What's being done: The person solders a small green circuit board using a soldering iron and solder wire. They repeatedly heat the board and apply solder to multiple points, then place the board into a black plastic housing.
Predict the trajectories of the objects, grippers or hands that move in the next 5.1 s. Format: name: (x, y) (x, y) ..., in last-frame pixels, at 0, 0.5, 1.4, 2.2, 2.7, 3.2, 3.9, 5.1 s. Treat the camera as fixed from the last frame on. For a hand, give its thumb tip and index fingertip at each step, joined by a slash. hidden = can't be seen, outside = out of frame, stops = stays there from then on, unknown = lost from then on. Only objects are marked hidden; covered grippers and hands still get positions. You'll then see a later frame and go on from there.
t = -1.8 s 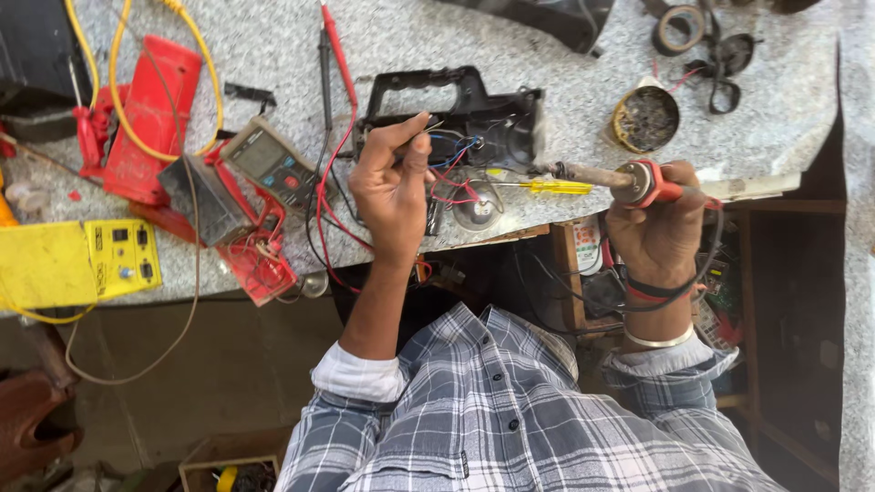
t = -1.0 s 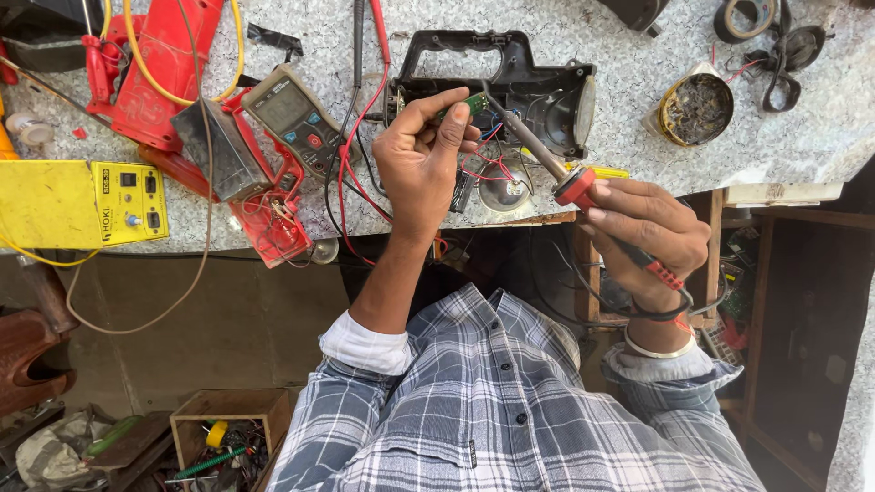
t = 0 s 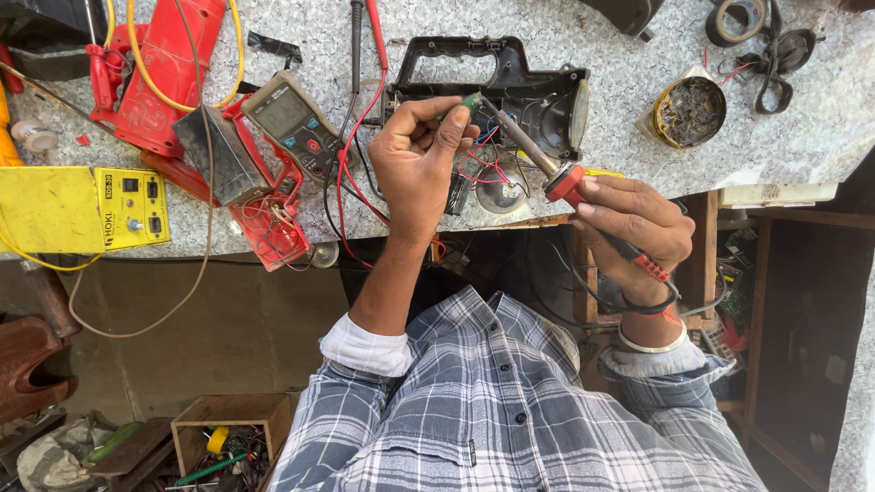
red-handled soldering iron: (567, 184) (566, 188) (578, 194) (563, 196) (851, 228) (866, 303) (838, 261) (787, 216)
left hand: (461, 111)/(461, 102) (459, 110)/(463, 99) (466, 113)/(469, 104) (463, 114)/(467, 103) (486, 120)/(483, 89) (721, 185)/(772, 151) (724, 137)/(728, 124) (466, 98)/(464, 80)
right hand: (569, 218)/(580, 206) (570, 222)/(577, 214) (579, 229)/(590, 218) (576, 236)/(577, 226) outside/(854, 222) (848, 333)/outside (802, 277)/(835, 272) (844, 233)/(798, 234)

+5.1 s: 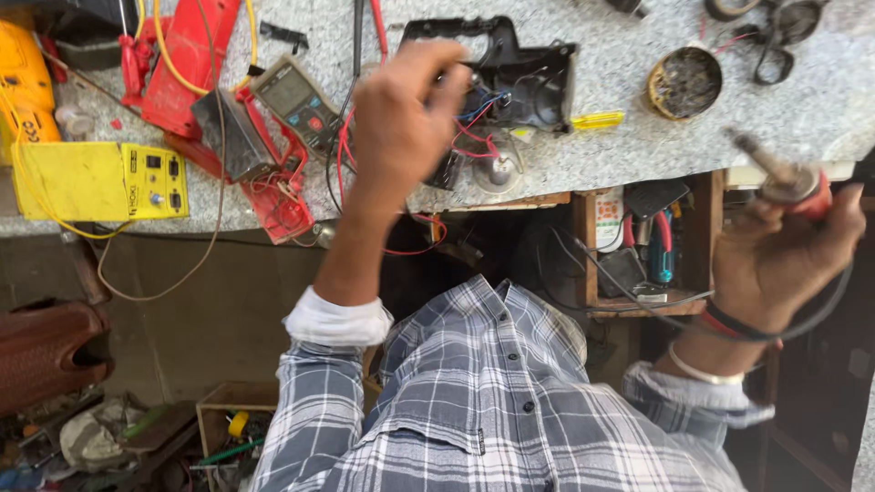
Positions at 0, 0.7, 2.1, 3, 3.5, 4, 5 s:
red-handled soldering iron: (800, 191) (748, 145) (653, 172) (607, 185) (608, 189) stops
small green circuit board: hidden hidden (466, 85) (488, 98) (492, 101) (496, 104) (500, 105)
left hand: (463, 68)/(460, 50) (482, 99)/(465, 77) (469, 102)/(473, 53) (492, 118)/(484, 72) (496, 120)/(485, 73) (500, 123)/(487, 69) (502, 122)/(500, 87)
right hand: (861, 208)/(812, 210) (792, 159)/(741, 155) (668, 212)/(690, 173) (603, 225)/(628, 194) (607, 232)/(632, 204) (611, 228)/(633, 211) (611, 229)/(634, 211)

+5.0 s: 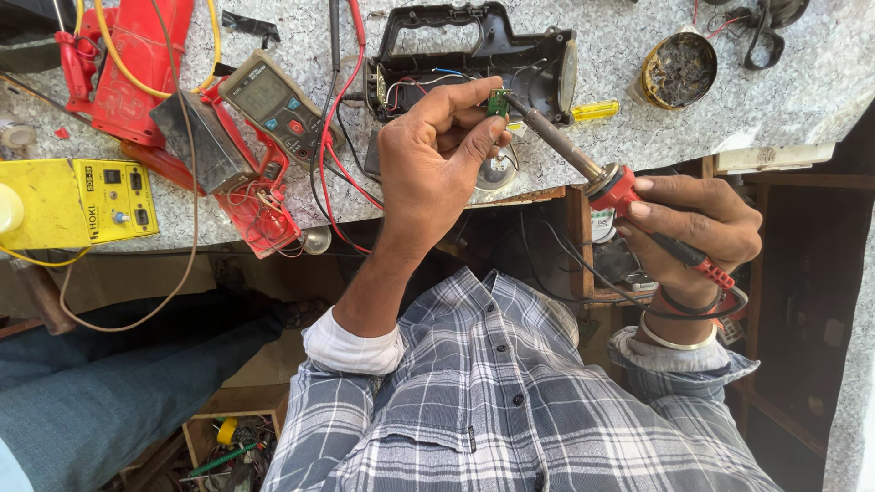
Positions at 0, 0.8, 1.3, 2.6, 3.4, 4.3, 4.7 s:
red-handled soldering iron: (612, 187) (616, 186) (620, 185) (625, 169) (769, 142) (663, 199) (659, 199)
small green circuit board: (498, 104) (504, 102) (506, 104) (505, 88) (500, 80) (528, 99) (529, 103)
left hand: (501, 122)/(497, 84) (505, 118)/(488, 101) (510, 120)/(490, 74) (509, 106)/(498, 80) (497, 93)/(485, 76) (522, 104)/(524, 84) (525, 109)/(527, 89)
right hand: (612, 226)/(637, 209) (612, 221)/(638, 206) (616, 222)/(643, 203) (619, 207)/(644, 181) (743, 178)/(786, 162) (625, 230)/(655, 207) (623, 230)/(654, 207)

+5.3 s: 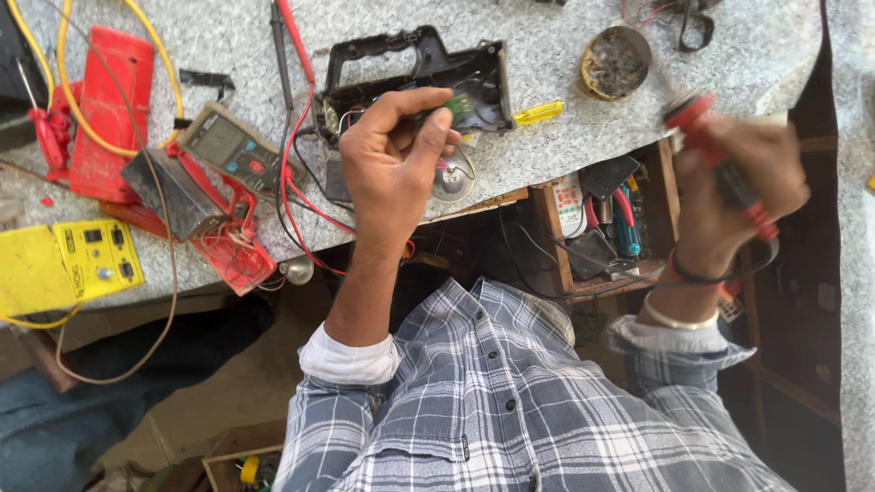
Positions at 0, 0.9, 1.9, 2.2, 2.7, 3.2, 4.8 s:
red-handled soldering iron: (692, 118) outside stops
small green circuit board: (457, 105) (462, 139) (420, 133) hidden hidden hidden hidden
left hand: (444, 115)/(445, 99) (455, 161)/(445, 139) (365, 57)/(426, 16) (364, 99)/(396, 12) (314, 126)/(370, 117) (275, 201)/(315, 216) (298, 236)/(338, 260)
right hand: (686, 142)/(708, 125) (834, 37)/(822, 22) (435, 161)/(431, 139) (431, 156)/(403, 28) (365, 259)/(302, 151) (575, 143)/(577, 127) (675, 36)/(652, 32)

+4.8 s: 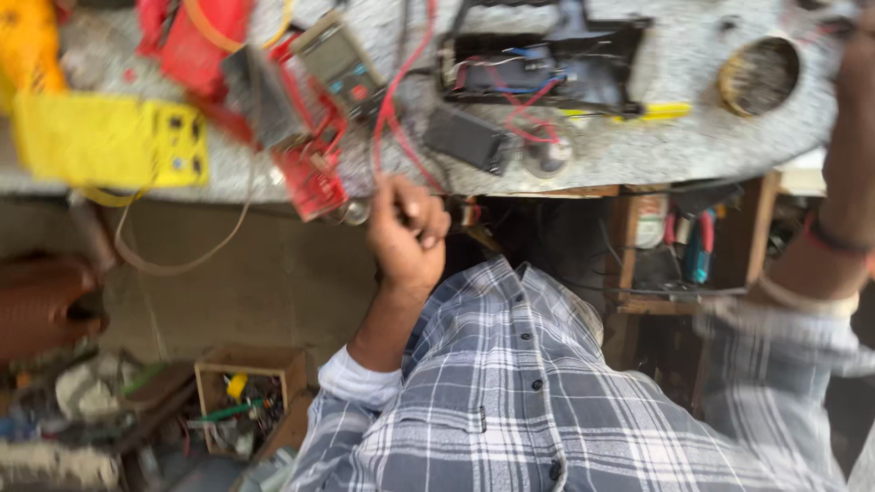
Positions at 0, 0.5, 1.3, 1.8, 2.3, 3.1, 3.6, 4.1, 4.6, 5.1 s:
small black component: hidden hidden hidden hidden hidden hidden hidden hidden (736, 31) outside
left hand: (378, 178)/(411, 213) (540, 229)/(525, 259) (501, 221)/(488, 248) (491, 216)/(478, 245) (461, 179)/(464, 209) (561, 19)/(540, 10) (551, 58)/(523, 39) (612, 191)/(607, 183) (474, 189)/(480, 204) (475, 186)/(481, 199)
right hand: (832, 69)/(806, 57) (671, 194)/(676, 194) (662, 234)/(664, 231) (665, 205)/(669, 205) (693, 160)/(695, 167) (715, 152)/(710, 150) (716, 155)/(712, 145) (663, 183)/(673, 162) (714, 33)/(751, 6) (820, 14)/outside

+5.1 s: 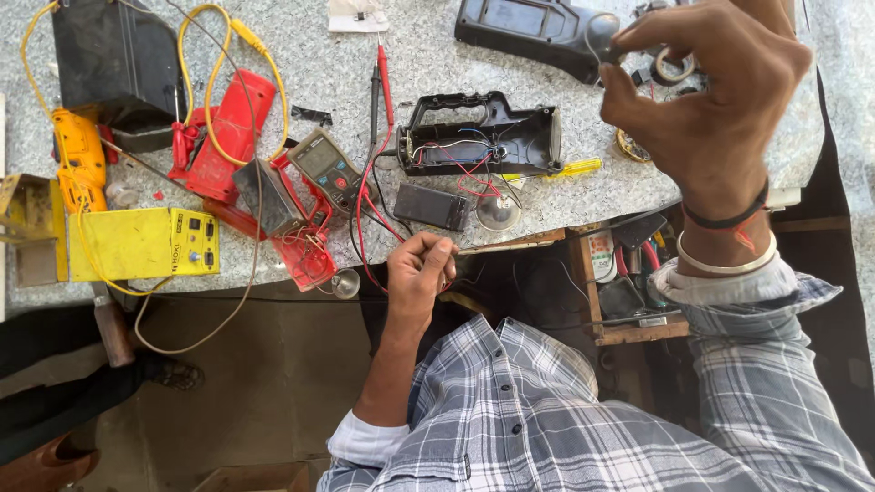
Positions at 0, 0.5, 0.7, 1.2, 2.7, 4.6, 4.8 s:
red-handled soldering iron: (754, 78) (754, 78) (754, 78) (754, 78) (754, 78) (798, 194) hidden
small black component: (611, 56) (612, 36) (589, 73) (608, 100) (608, 100) hidden hidden
left hand: (445, 243)/(452, 254) (443, 242)/(451, 254) (448, 240)/(457, 252) (441, 228)/(466, 240) (475, 184)/(480, 183) (498, 199)/(491, 175) (497, 200)/(490, 179)
right hand: (626, 77)/(621, 61) (639, 54)/(631, 36) (603, 92)/(600, 84) (587, 142)/(594, 126) (518, 175)/(500, 158) (773, 163)/(766, 138) (827, 199)/(799, 196)

